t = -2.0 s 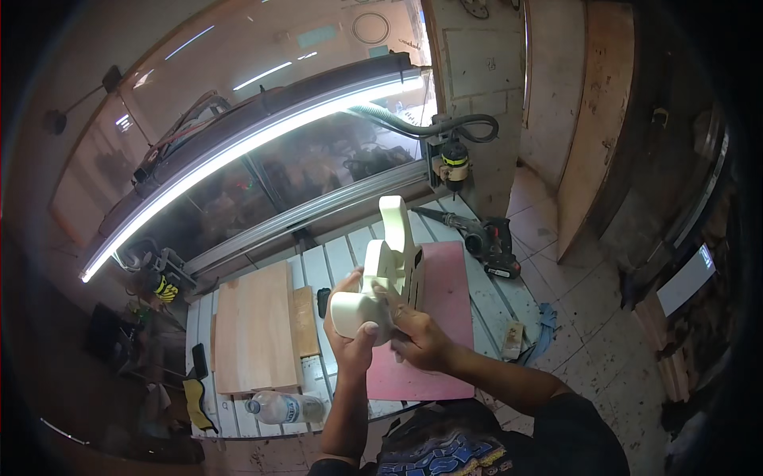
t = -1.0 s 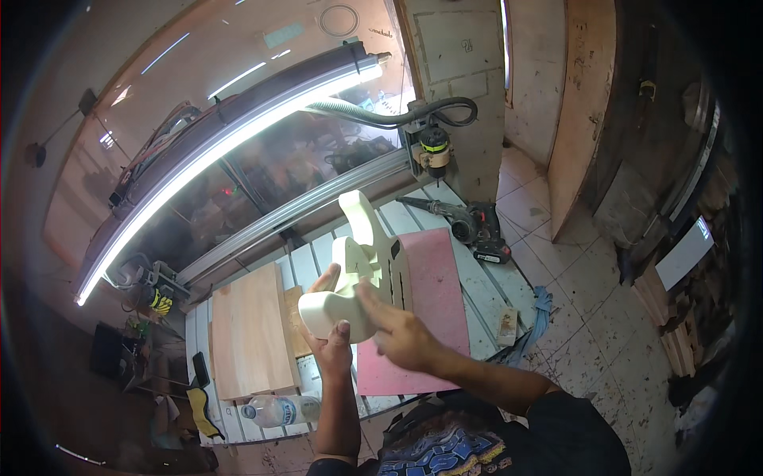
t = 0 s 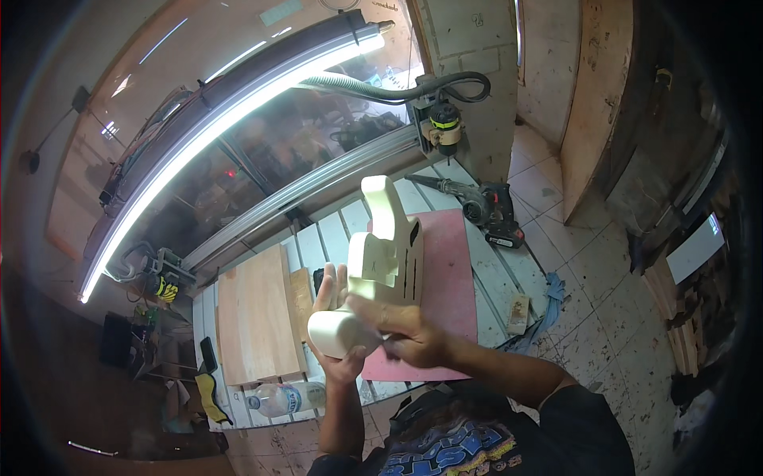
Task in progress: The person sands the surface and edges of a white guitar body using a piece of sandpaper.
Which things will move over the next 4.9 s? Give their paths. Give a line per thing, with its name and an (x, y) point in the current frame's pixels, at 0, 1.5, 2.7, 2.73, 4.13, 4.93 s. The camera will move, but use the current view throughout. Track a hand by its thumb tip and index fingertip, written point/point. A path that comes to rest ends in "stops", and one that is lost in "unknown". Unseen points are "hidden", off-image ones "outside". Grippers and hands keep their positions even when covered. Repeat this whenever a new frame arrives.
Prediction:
white guitar body: (377, 264) (418, 297) (386, 265) (383, 264) (391, 234) (388, 245)
piece of sandpaper: (373, 331) hidden (471, 344) (472, 343) (451, 248) (440, 234)
left hand: (362, 347)/(323, 275) (452, 397)/(435, 364) (372, 364)/(364, 291) (367, 359)/(360, 290) (476, 292)/(453, 244) (479, 279)/(455, 226)
right hand: (384, 340)/(346, 299) (470, 381)/(415, 348) (494, 355)/(464, 313) (493, 354)/(465, 312) (476, 290)/(420, 260) (473, 278)/(419, 239)

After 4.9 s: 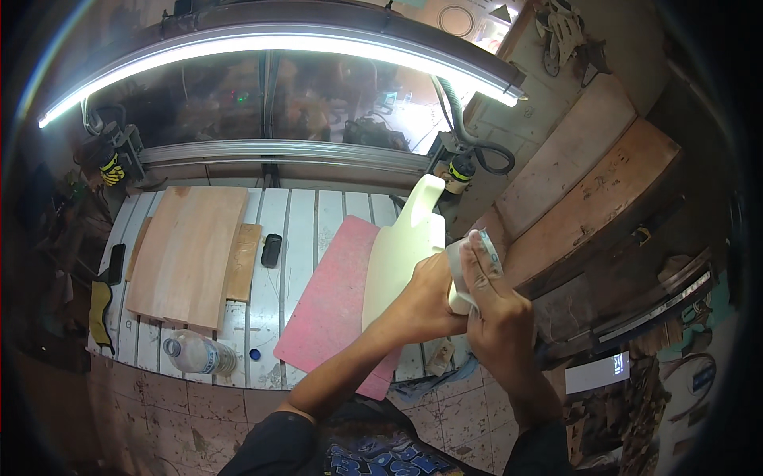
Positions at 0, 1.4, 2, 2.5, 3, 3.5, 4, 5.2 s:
white guitar body: (409, 250) (424, 234) (424, 241) (425, 251) (433, 244) (437, 248) (435, 245) (444, 231)
piece of sandpaper: (473, 264) (462, 288) (421, 284) (437, 242) (439, 274) (451, 268) (442, 245) (438, 261)
left hand: (474, 312)/(476, 263) (444, 303)/(458, 251) (411, 226)/(432, 232) (423, 230)/(436, 229) (425, 228)/(443, 231) (431, 234)/(445, 232) (415, 217)/(443, 220) (425, 203)/(445, 207)
right hand: (476, 309)/(461, 260) (448, 302)/(453, 267) (420, 288)/(428, 257) (431, 275)/(441, 233) (437, 289)/(445, 251) (445, 286)/(453, 246) (441, 280)/(449, 242) (443, 273)/(443, 252)

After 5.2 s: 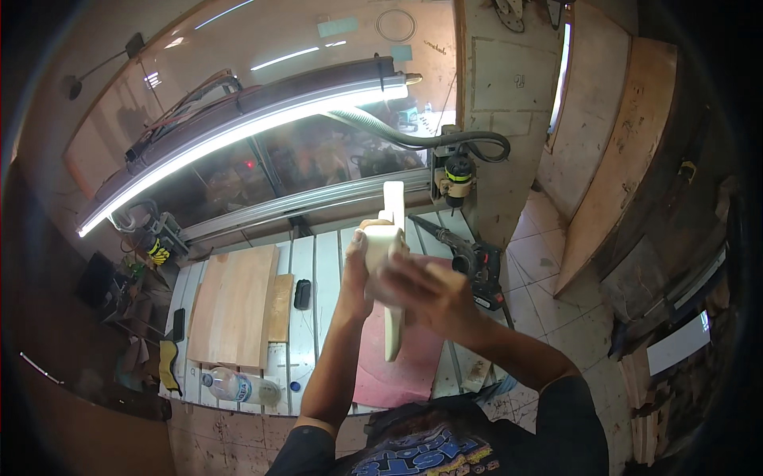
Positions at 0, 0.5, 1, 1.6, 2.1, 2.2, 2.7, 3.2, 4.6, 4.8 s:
white guitar body: (387, 252) (380, 271) (377, 276) (384, 280) (378, 285) (377, 291) (374, 315) (379, 306) (375, 316) (373, 316)
piece of sandpaper: (385, 283) (404, 245) (418, 291) (420, 300) (412, 286) (411, 292) (402, 316) (392, 353) (389, 337) (376, 360)
left hand: (351, 232)/(388, 227) (369, 257)/(369, 228) (371, 309)/(384, 261) (413, 308)/(366, 265) (412, 297)/(343, 275) (410, 306)/(343, 286) (401, 343)/(343, 326) (407, 349)/(360, 335) (377, 360)/(344, 335) (380, 353)/(342, 334)
right hand: (405, 293)/(376, 276) (422, 269)/(396, 222) (424, 313)/(415, 279) (410, 319)/(418, 274) (424, 305)/(416, 256) (415, 316)/(403, 267) (400, 332)/(391, 297) (403, 360)/(386, 344) (401, 353)/(382, 336) (398, 361)/(377, 346)

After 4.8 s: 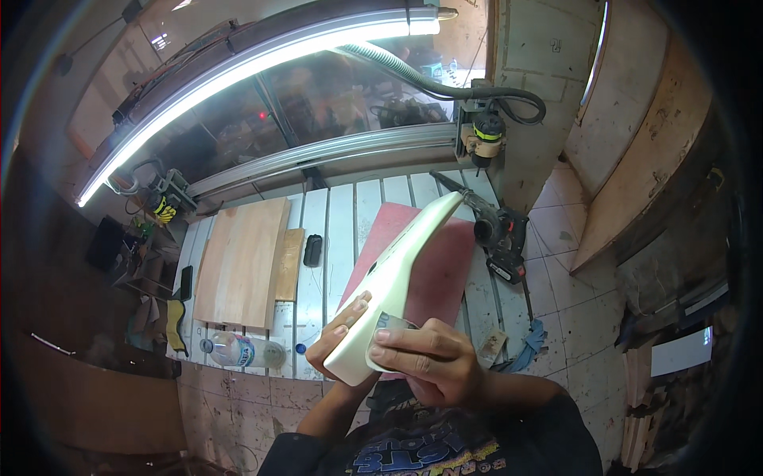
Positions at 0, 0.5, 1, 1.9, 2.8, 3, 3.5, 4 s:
piece of sandpaper: (389, 339) (400, 323) (407, 309) (394, 342) (412, 276) (404, 304) (388, 332) (395, 333)
left hand: (393, 325)/(353, 302) (394, 330)/(355, 304) (399, 329)/(356, 309) (386, 326)/(352, 305) (395, 325)/(360, 297) (393, 330)/(353, 301) (393, 338)/(358, 315) (416, 348)/(363, 336)
right hand: (413, 341)/(391, 325) (414, 332)/(392, 311) (417, 325)/(399, 313) (413, 343)/(390, 333) (410, 328)/(395, 306) (411, 344)/(389, 324) (420, 345)/(383, 322) (424, 343)/(391, 319)

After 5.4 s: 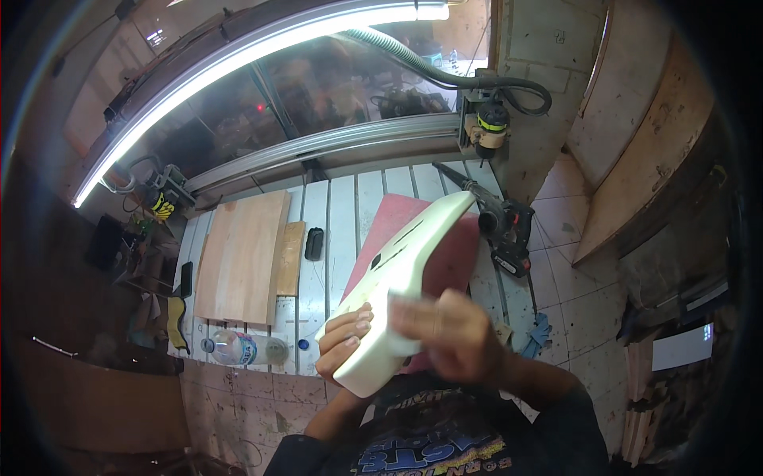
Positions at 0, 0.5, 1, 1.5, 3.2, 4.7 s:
white guitar body: (398, 281) (395, 288) (396, 288) (390, 287) (384, 280) (359, 276)
piece of sandpaper: (403, 321) (403, 347) (405, 345) (400, 331) (407, 300) (388, 242)
left hand: (408, 341)/(353, 345) (423, 344)/(361, 348) (427, 347)/(362, 343) (414, 349)/(355, 334) (389, 335)/(358, 299) (345, 336)/(315, 310)
right hand: (419, 349)/(391, 330) (419, 354)/(392, 338) (425, 354)/(396, 336) (426, 345)/(392, 323) (415, 342)/(385, 322) (413, 257)/(388, 234)

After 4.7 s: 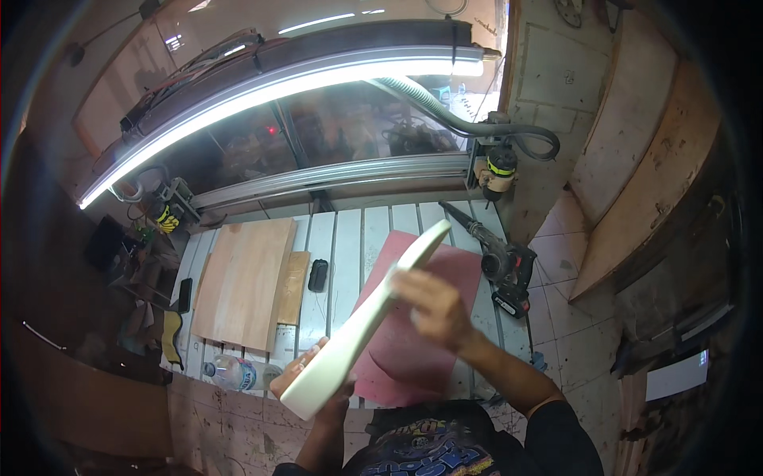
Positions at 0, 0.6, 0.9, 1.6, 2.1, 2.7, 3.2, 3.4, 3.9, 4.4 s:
white guitar body: (367, 315) (374, 317) (369, 319) (366, 326) (380, 332) (394, 342) stops
piece of sandpaper: (398, 283) (438, 238) (415, 250) (411, 270) (440, 269) (416, 351) (414, 381) (421, 359) (409, 429) (425, 377)
left hand: (352, 373)/(322, 345) (373, 387)/(330, 348) (366, 380)/(332, 352) (366, 392)/(320, 367) (401, 399)/(353, 391) (404, 417)/(365, 418) (402, 416)/(373, 418) (404, 417)/(376, 418) (405, 416)/(378, 417) (405, 423)/(376, 418)
right hand: (420, 299)/(399, 276) (444, 277)/(427, 248) (426, 290)/(404, 265) (432, 296)/(407, 272) (453, 301)/(428, 279) (453, 375)/(411, 366) (449, 394)/(403, 390) (449, 386)/(409, 380) (457, 427)/(405, 426) (460, 408)/(405, 401)

